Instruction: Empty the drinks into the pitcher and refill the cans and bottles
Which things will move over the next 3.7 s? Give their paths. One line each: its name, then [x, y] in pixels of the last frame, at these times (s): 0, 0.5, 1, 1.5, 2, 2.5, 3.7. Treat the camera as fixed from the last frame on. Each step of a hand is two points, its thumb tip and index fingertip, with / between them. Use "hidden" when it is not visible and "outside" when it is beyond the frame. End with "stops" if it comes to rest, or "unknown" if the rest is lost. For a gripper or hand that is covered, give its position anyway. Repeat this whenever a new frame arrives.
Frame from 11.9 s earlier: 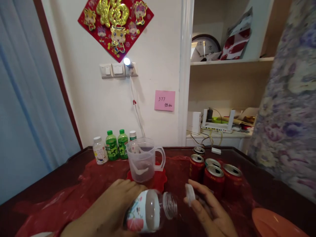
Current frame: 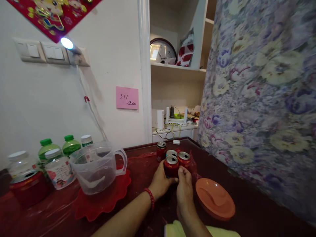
red drink can: [171, 167] [145, 167] [49, 144] [57, 150] [56, 153] [59, 148] [62, 133]
right hand: [182, 169]/[180, 168] [183, 171]/[179, 170] [173, 174]/[171, 174] stops

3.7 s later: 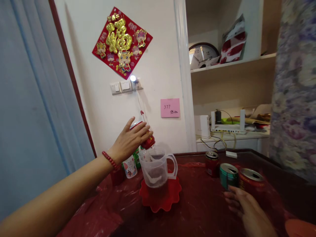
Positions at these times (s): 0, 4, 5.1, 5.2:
red drink can: [144, 135] [106, 175] stops
red drink can: [252, 184] [241, 173] [159, 141] [158, 141]
left hand: [141, 135]/[152, 132] [139, 172]/[139, 165] [145, 194]/[142, 174] [145, 194]/[142, 174]
right hand: [237, 189]/[230, 189] [229, 175]/[237, 160] [168, 145]/[158, 134] [167, 144]/[157, 134]

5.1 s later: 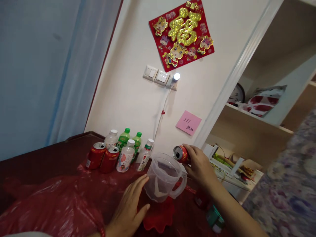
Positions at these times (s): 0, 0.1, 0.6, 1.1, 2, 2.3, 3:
red drink can: [183, 154] [182, 153] [182, 153] [186, 151] [186, 147] [185, 145] [176, 152]
left hand: [142, 201]/[148, 179] [142, 202]/[148, 179] [140, 206]/[148, 180] [140, 206]/[148, 180] [139, 208]/[148, 180] stops
right hand: [187, 162]/[183, 145] [187, 160]/[182, 145] [191, 158]/[182, 144] [196, 155]/[186, 142] [196, 150]/[184, 139] [195, 148]/[180, 137] [181, 157]/[168, 147]

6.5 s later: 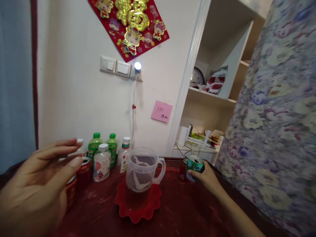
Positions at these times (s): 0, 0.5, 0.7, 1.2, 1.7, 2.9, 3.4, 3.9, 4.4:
teal drink can: [195, 169] [158, 145] [150, 146] [147, 144] [146, 143] [142, 140] [139, 139] [137, 138] [135, 143]
left hand: [86, 159]/[74, 152] [73, 162]/[68, 156] [74, 162]/[69, 157] [77, 162]/[71, 158] [76, 161]/[71, 158] [69, 161]/[66, 157] [67, 162]/[64, 158] [63, 162]/[58, 158] [42, 162]/[31, 157]
right hand: [188, 166]/[194, 161] [161, 152]/[163, 139] [159, 152]/[156, 138] [162, 147]/[154, 137] [163, 142]/[154, 135] [160, 138]/[148, 134] [159, 137]/[146, 133] [157, 137]/[144, 132] [152, 145]/[140, 141]

